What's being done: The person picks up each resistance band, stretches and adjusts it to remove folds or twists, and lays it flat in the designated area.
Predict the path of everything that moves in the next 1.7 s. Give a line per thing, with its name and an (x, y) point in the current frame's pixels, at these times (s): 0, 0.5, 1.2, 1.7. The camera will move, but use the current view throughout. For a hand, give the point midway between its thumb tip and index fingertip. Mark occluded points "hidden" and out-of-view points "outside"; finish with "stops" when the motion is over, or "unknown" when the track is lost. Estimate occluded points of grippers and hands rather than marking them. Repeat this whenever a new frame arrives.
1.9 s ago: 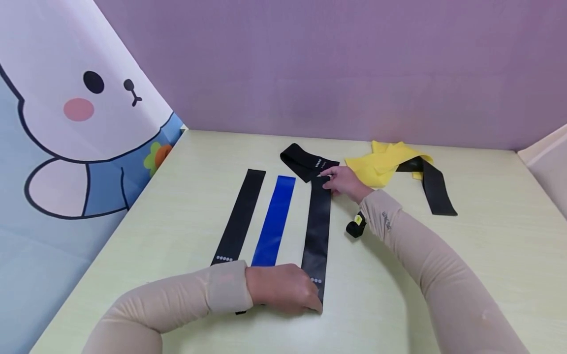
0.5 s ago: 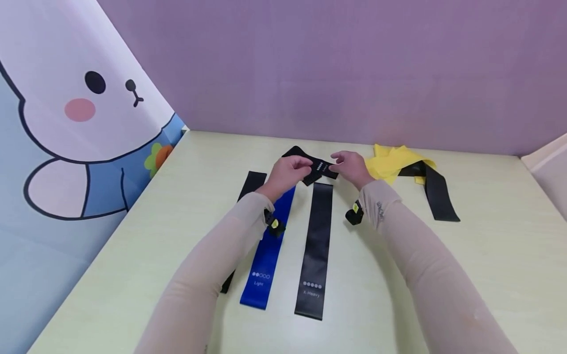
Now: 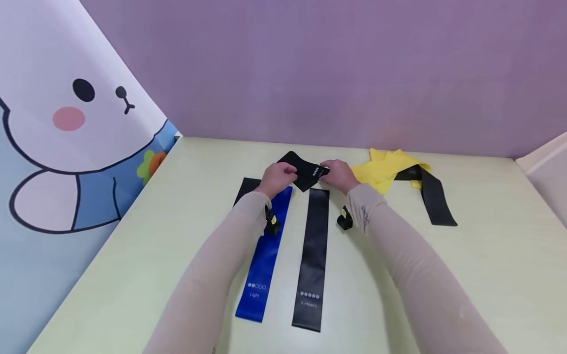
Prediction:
left hand: (296, 173) (301, 186) (298, 188) (291, 168)

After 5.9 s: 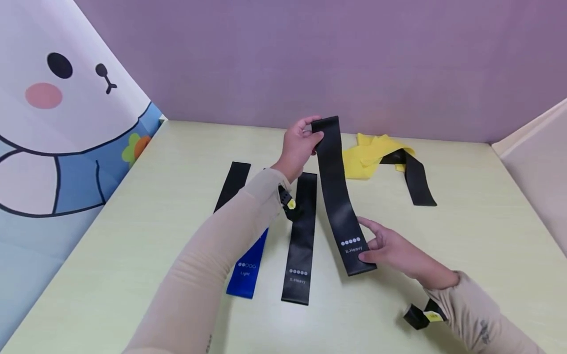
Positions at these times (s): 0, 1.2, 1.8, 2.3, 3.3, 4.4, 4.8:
black resistance band: (336, 195) (342, 220) (342, 230) (340, 235) stops
left hand: (321, 123) (341, 152) (343, 163) (345, 171) (335, 177) (343, 193) (346, 205)
right hand: (356, 237) (350, 257) (350, 265) (348, 269) (344, 270) (346, 265) (367, 203)

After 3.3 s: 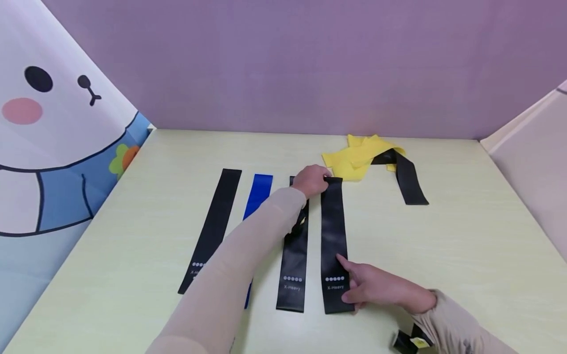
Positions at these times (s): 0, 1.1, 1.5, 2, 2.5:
left hand: (326, 179) (335, 196) (338, 208) (336, 213) (338, 179)
right hand: (337, 275) (338, 269) (357, 206) (352, 169) (346, 168)

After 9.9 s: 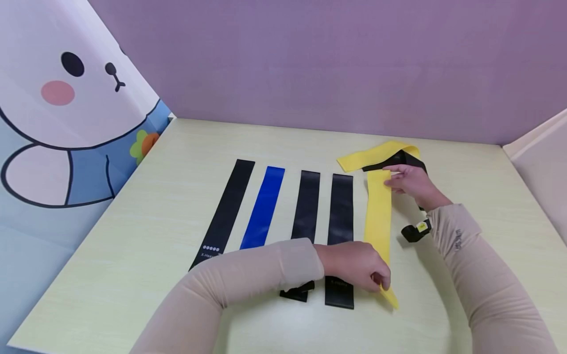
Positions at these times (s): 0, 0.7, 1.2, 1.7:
left hand: (380, 291) (380, 301) (379, 310) (386, 299)

